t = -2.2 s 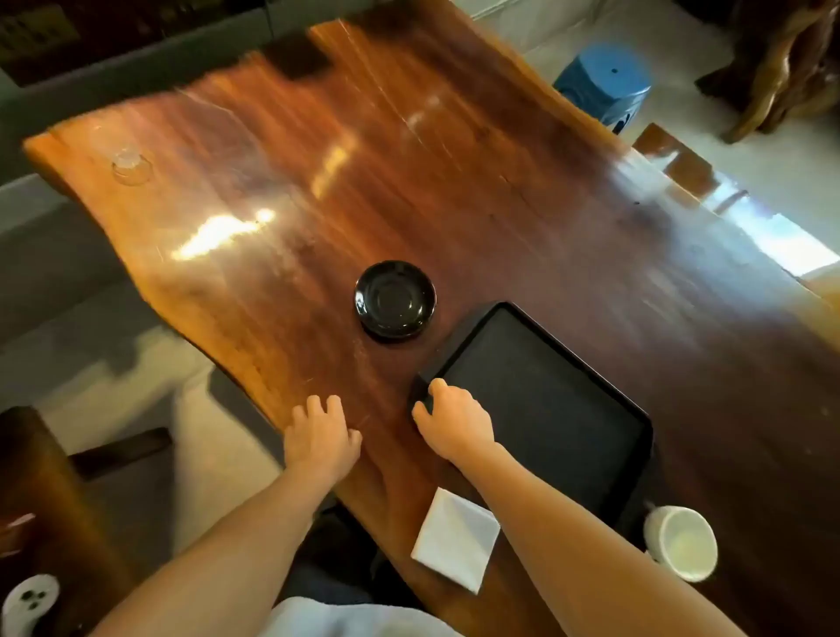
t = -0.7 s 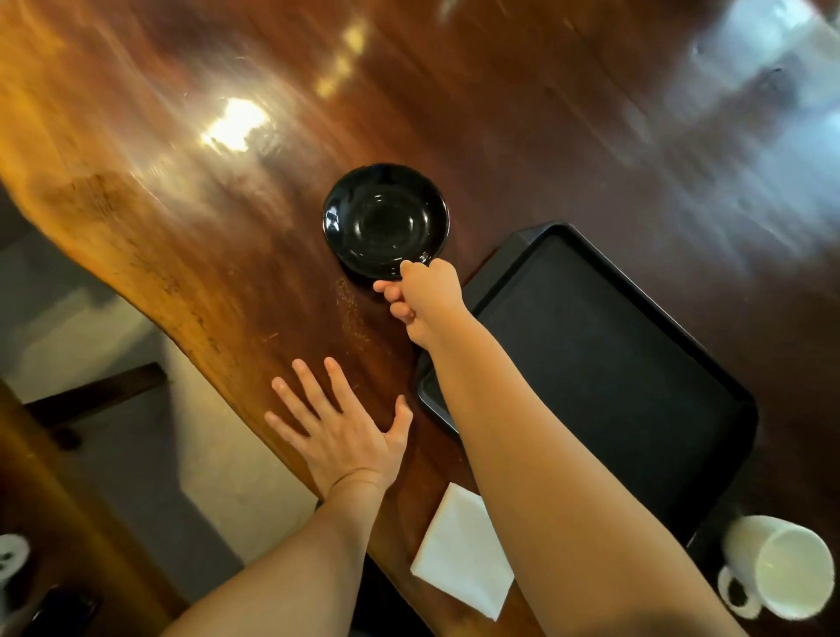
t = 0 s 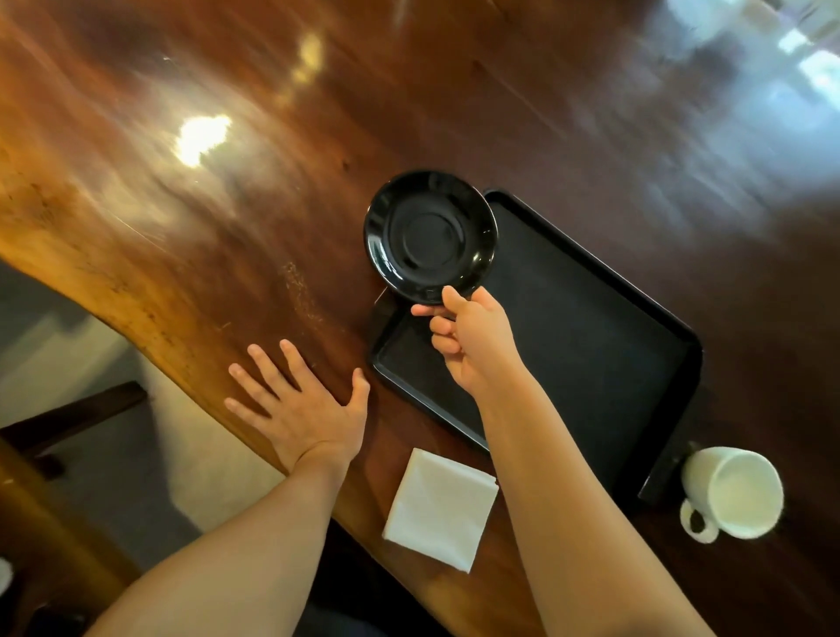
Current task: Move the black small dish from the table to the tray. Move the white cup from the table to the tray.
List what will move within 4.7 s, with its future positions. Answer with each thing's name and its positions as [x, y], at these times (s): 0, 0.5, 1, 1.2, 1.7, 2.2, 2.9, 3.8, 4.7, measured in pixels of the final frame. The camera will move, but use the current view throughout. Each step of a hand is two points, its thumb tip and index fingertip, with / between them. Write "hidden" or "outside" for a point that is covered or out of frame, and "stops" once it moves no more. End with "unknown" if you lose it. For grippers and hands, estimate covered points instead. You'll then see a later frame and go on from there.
small black dish: [430, 236] [489, 255] [525, 273] [527, 276] [513, 265] stops
left hand: [357, 367]/[280, 344] [355, 370]/[279, 346] [353, 373]/[280, 347] [353, 374]/[280, 348] [355, 375]/[282, 347] [354, 376]/[282, 348] [354, 373]/[282, 345] [365, 391]/[294, 360] [399, 423]/[333, 387]
right hand: [448, 297]/[438, 294] [500, 313]/[488, 304] [527, 328]/[517, 318] [529, 331]/[520, 321] [515, 323]/[511, 315] [508, 319]/[508, 319] [521, 348]/[507, 353] [633, 513]/[622, 508] [713, 528]/[707, 527]

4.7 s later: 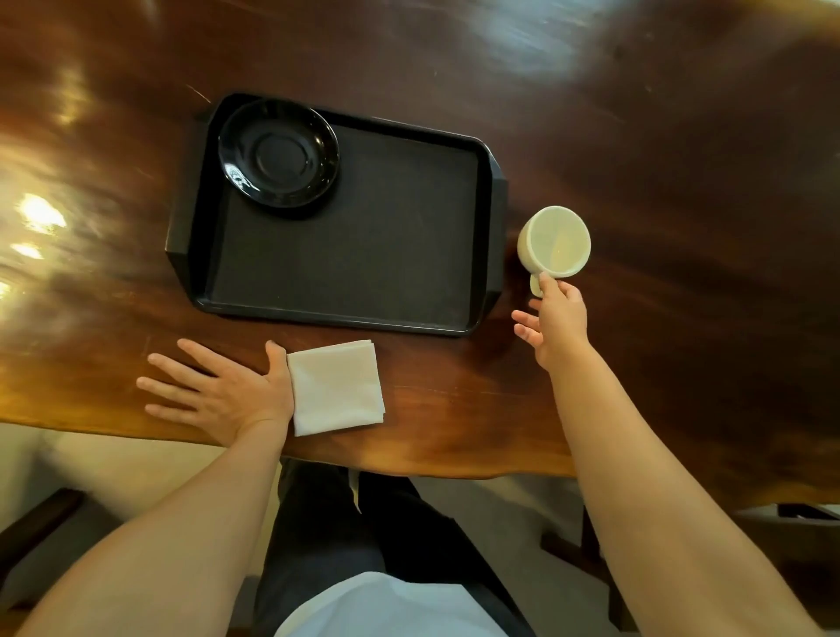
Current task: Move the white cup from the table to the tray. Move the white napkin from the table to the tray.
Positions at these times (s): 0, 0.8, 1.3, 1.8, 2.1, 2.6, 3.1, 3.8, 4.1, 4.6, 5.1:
white cup: [554, 244] [554, 243] [554, 241] [540, 197] [489, 187] [445, 186] [437, 186] stops
folded white napkin: [336, 387] [336, 387] [336, 387] [336, 387] [336, 387] [336, 387] [336, 387] [336, 387] [336, 387] [344, 403] [339, 297]
right hand: [540, 275]/[547, 281] [553, 263]/[538, 279] [543, 265]/[536, 277] [527, 229]/[519, 240] [480, 221]/[473, 232] [435, 216]/[431, 230] [428, 212]/[421, 233] [318, 381]/[310, 341] [335, 389]/[319, 341] [339, 384]/[333, 355] [354, 271]/[340, 260]

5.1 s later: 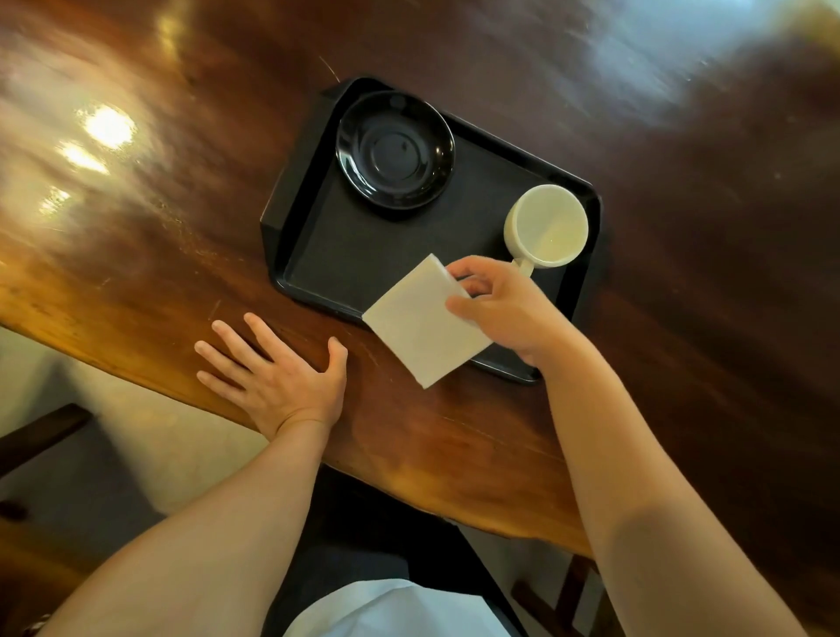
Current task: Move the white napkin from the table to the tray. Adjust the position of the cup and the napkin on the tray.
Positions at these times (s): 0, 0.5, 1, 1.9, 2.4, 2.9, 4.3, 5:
white cup: [546, 227] [546, 227] [546, 227] [546, 227] [546, 227] [546, 227] [565, 208] [572, 201]
folded white napkin: [428, 320] [434, 276] [425, 275] [425, 293] stops
left hand: [328, 340]/[244, 320] [329, 343]/[246, 320] [327, 343]/[245, 324] [327, 346]/[246, 323] [328, 345]/[247, 321] [368, 357]/[293, 330] unknown
right hand: [449, 298]/[437, 282] [458, 261]/[453, 244] [455, 256]/[452, 240] [455, 297]/[468, 282] [462, 312]/[474, 305] [508, 315]/[513, 311] [536, 248]/[527, 250] [560, 238]/[550, 253]

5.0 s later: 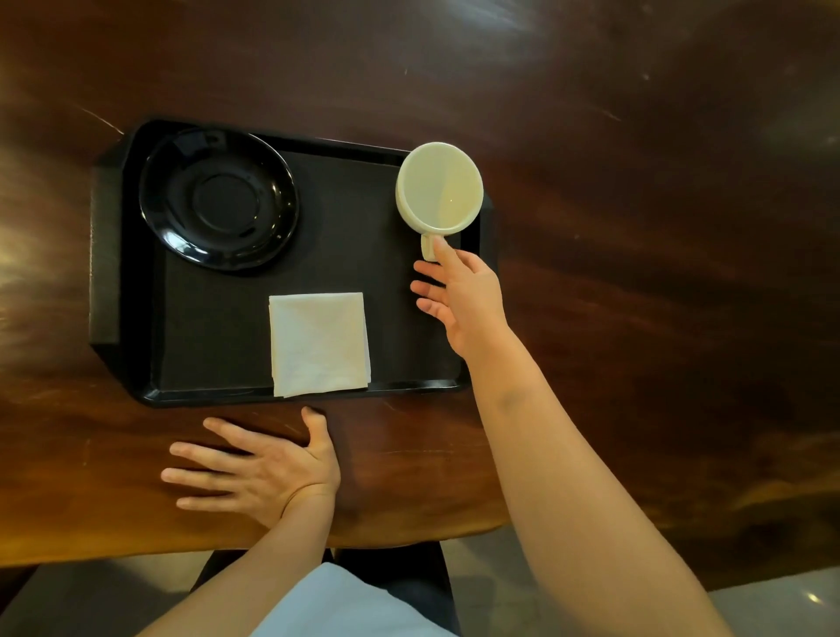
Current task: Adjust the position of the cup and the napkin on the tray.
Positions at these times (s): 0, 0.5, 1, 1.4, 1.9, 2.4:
folded white napkin: [319, 344] [319, 344] [319, 344] [319, 344] [321, 341] [331, 322]
right hand: [436, 240]/[436, 251] [313, 261]/[309, 276] [273, 253]/[269, 269] [259, 245]/[255, 260] [336, 311]/[336, 286] [376, 303]/[371, 298]

